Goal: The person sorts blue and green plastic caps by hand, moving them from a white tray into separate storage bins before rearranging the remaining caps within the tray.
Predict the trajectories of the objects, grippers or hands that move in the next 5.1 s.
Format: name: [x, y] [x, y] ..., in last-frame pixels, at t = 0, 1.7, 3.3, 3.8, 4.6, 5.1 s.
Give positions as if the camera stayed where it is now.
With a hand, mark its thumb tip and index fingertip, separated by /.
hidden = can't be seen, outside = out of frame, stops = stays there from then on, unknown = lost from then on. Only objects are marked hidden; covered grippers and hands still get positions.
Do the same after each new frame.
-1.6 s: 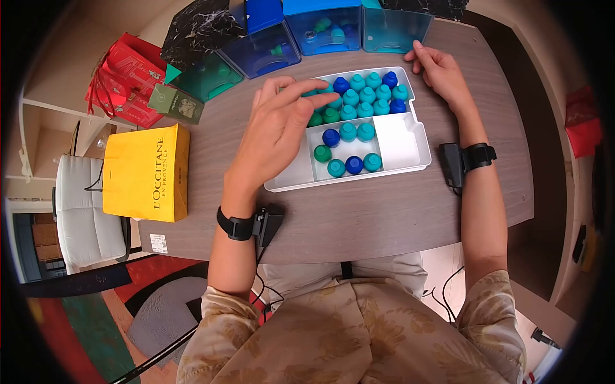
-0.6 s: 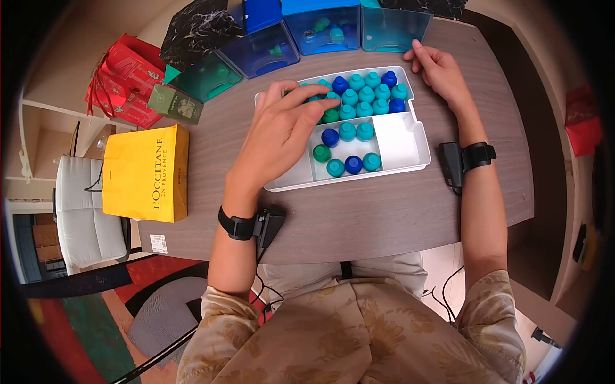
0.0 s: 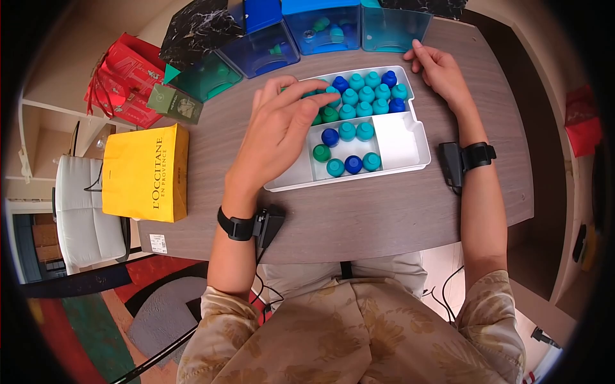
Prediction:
teal plastic cap: [332, 95] [332, 95] [332, 95] [332, 95] [332, 95] [362, 93]
left hand: [321, 103]/[331, 98] [329, 135]/[318, 124] [340, 143]/[345, 138] [339, 151]/[339, 140] [338, 151]/[339, 140] [348, 107]/[354, 99]

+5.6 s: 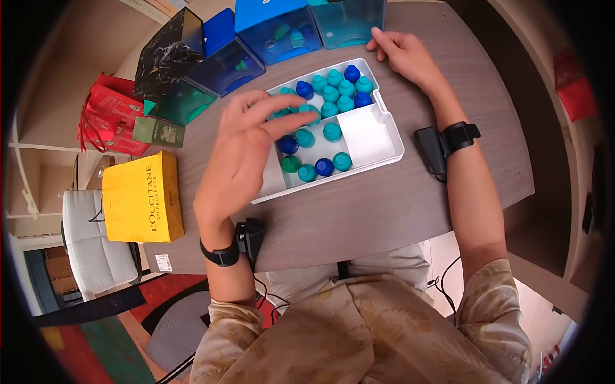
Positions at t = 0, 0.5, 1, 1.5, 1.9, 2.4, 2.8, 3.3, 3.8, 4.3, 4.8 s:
teal plastic cap: [309, 113] [320, 146] stops
left hand: [279, 129]/[308, 118] [301, 157]/[316, 152] [292, 149]/[311, 151] [287, 133]/[295, 147] [294, 137]/[301, 144] [295, 138]/[301, 142] [317, 147]/[325, 138] [283, 138]/[307, 137] [285, 135]/[300, 145] [274, 132]/[287, 149] [288, 140]/[286, 153]

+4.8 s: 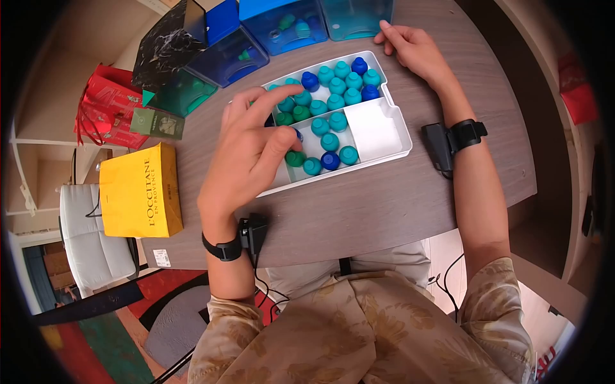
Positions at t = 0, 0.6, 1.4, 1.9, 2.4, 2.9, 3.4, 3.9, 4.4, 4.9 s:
teal plastic cap: [303, 98] [303, 98] [303, 98] [301, 96] [305, 131] [310, 143] [321, 144] stops
teal plastic cap: [286, 104] [286, 104] [286, 104] [286, 104] [286, 104] [286, 104] [286, 104] [286, 104] [284, 102] [300, 139]
left hand: [297, 131]/[292, 145] [306, 136]/[305, 143] [283, 118]/[298, 125] [292, 111]/[301, 102] [272, 136]/[302, 140] [286, 137]/[303, 150] [299, 144]/[311, 154] [268, 120]/[288, 124] [267, 105]/[283, 104] [265, 141]/[294, 145]

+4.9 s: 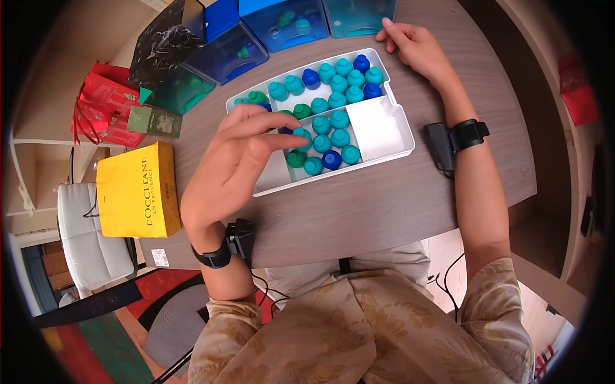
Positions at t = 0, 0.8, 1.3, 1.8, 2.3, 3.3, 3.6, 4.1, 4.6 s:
teal plastic cap: [302, 138] [304, 132] [285, 108] [288, 101] [286, 101] stops
dark blue plastic cap: [331, 159] [331, 159] [331, 159] [331, 159] [331, 159] [331, 159] [331, 159] [332, 160] [318, 159]
teal plastic cap: [312, 165] [312, 165] [312, 165] [312, 165] [312, 165] [312, 165] [312, 165] [306, 166] [299, 166]
left hand: [267, 141]/[295, 144] [287, 136]/[290, 123] [291, 122]/[290, 94] [280, 102]/[276, 91] [291, 107]/[289, 100] [296, 160]/[300, 142] [304, 156]/[306, 140] [323, 171]/[326, 153] [328, 172]/[322, 156]

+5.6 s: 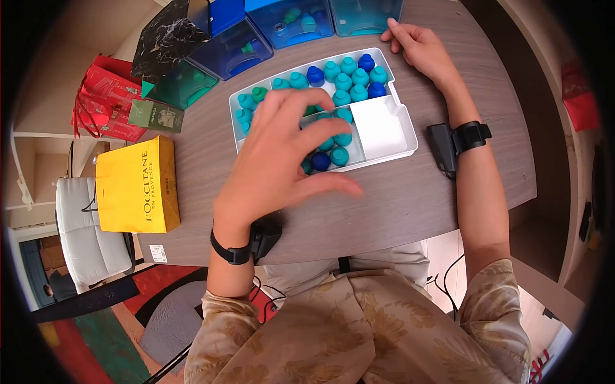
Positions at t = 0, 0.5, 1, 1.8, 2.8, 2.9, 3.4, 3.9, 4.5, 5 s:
teal plastic cap: [343, 115] [343, 115] [343, 115] [345, 121] [335, 120] [335, 120] [335, 120] [331, 118] [324, 121] [314, 122]
left hand: [347, 190]/[343, 138] [329, 183]/[320, 137] [330, 183]/[319, 139] [353, 162]/[346, 118] [284, 104]/[286, 100] [286, 111]/[289, 104] [308, 126]/[309, 121] [312, 124]/[320, 114] [324, 128]/[327, 117] [280, 118]/[291, 125]

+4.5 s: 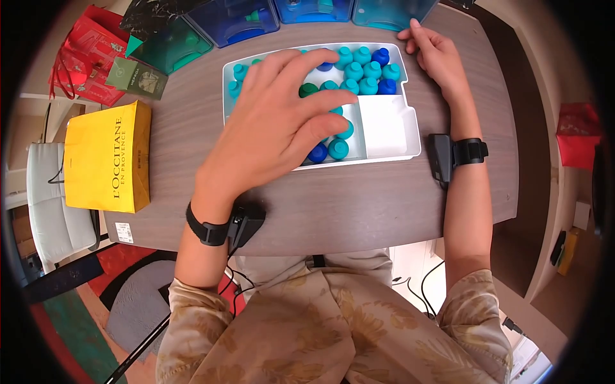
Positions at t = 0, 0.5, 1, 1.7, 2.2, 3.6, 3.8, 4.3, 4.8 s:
dark blue plastic cap: [293, 116] [293, 116] [293, 116] [293, 116] [294, 114] [287, 120] [289, 138] [293, 142] [293, 143]
left hand: [337, 118]/[337, 105] [293, 97]/[296, 108] [291, 100]/[303, 100] [274, 89]/[271, 98] [291, 121]/[296, 105] [280, 127]/[278, 111] [282, 145]/[281, 130] [283, 151]/[286, 131] [307, 169]/[305, 118]

